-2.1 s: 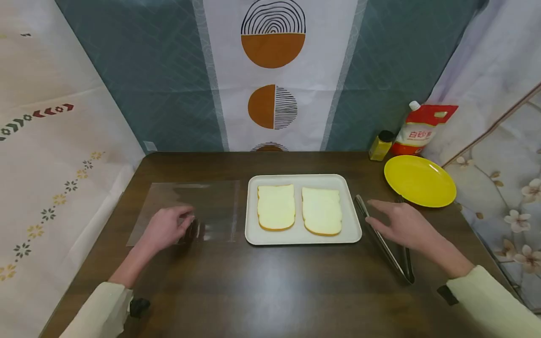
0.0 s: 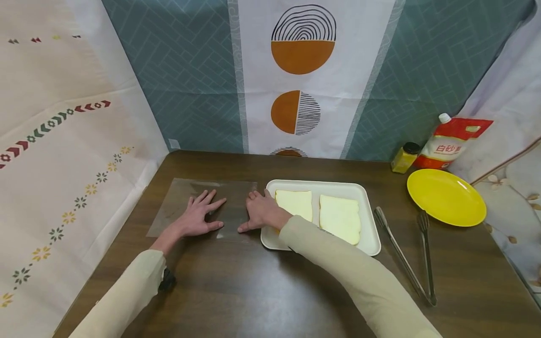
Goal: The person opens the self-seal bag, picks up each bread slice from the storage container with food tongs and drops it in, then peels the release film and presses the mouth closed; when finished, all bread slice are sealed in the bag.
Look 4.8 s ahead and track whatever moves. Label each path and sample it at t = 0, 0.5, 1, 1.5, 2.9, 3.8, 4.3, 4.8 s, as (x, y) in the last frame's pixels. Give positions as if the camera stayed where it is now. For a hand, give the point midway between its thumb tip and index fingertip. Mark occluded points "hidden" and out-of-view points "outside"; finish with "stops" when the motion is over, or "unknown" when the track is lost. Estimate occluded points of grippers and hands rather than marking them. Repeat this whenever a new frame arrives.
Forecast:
left hand: (221, 211) (220, 208) (220, 208) (218, 206) (213, 201) (208, 194) stops
right hand: (241, 215) (242, 214) (242, 213) (242, 214) (244, 218) (247, 219) (267, 202) (367, 214)

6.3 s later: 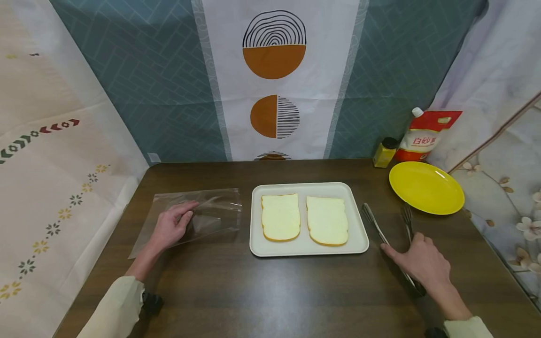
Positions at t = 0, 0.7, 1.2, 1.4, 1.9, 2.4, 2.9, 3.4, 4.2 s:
metal food tongs: (400, 247) (377, 259) (350, 269) (347, 269) (341, 268) (341, 261) (343, 258) (345, 255) (341, 233)
white bread slice: (327, 221) (327, 221) (327, 221) (327, 221) (327, 221) (328, 219) (328, 215) (330, 207) (297, 200)
right hand: (400, 246) (375, 255) (350, 270) (346, 270) (336, 269) (338, 262) (340, 259) (342, 258) (337, 236)

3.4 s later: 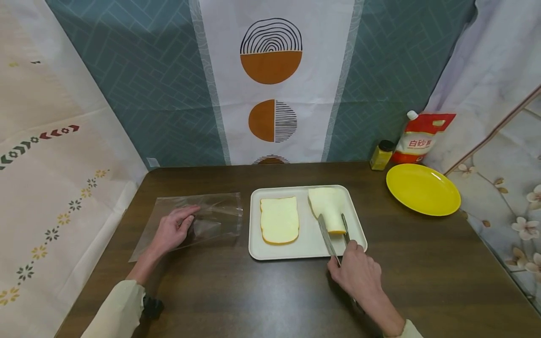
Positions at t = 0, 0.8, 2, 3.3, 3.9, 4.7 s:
metal food tongs: (343, 256) (339, 234) (286, 220) (250, 217) stops
white bread slice: (328, 209) (295, 202) (236, 216) (206, 219) (204, 221) (202, 222)
right hand: (340, 260) (335, 238) (281, 222) (247, 218) (244, 219) (241, 218)

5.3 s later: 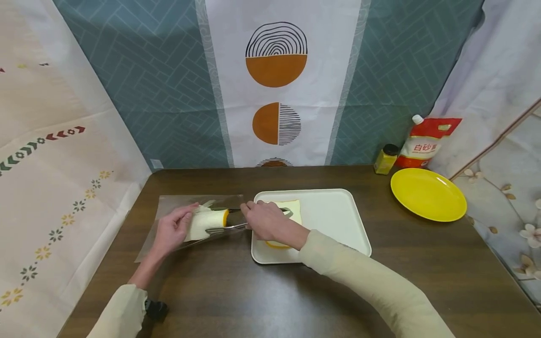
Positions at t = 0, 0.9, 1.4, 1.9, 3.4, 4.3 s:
metal food tongs: (248, 219) (238, 218) (236, 217) (239, 217) (303, 266) (292, 269)
right hand: (243, 219) (234, 217) (232, 218) (234, 219) (298, 266) (287, 264)

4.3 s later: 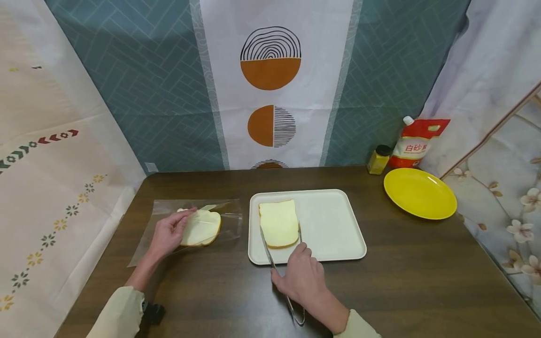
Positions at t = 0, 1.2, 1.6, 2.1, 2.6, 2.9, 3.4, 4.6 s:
metal food tongs: (289, 269) (298, 262) (302, 257) (311, 249) (302, 241) (296, 238) (288, 234) (274, 224)
white bread slice: (279, 224) (280, 221) (281, 215) (274, 212) (249, 216) (242, 218) (234, 224) (221, 223)
right hand: (284, 265) (297, 263) (301, 261) (309, 249) (297, 242) (291, 239) (282, 236) (269, 226)

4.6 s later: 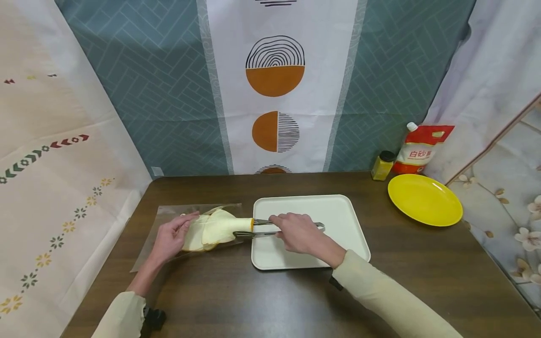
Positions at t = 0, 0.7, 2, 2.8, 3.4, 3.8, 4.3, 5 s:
metal food tongs: (277, 228) (259, 226) (243, 227) (237, 225) (235, 226) stops
white bread slice: (225, 227) (210, 227) (202, 226) (198, 227) (197, 227) (196, 227) (196, 228) (201, 229)
right hand: (272, 230) (255, 227) (239, 227) (232, 227) stops

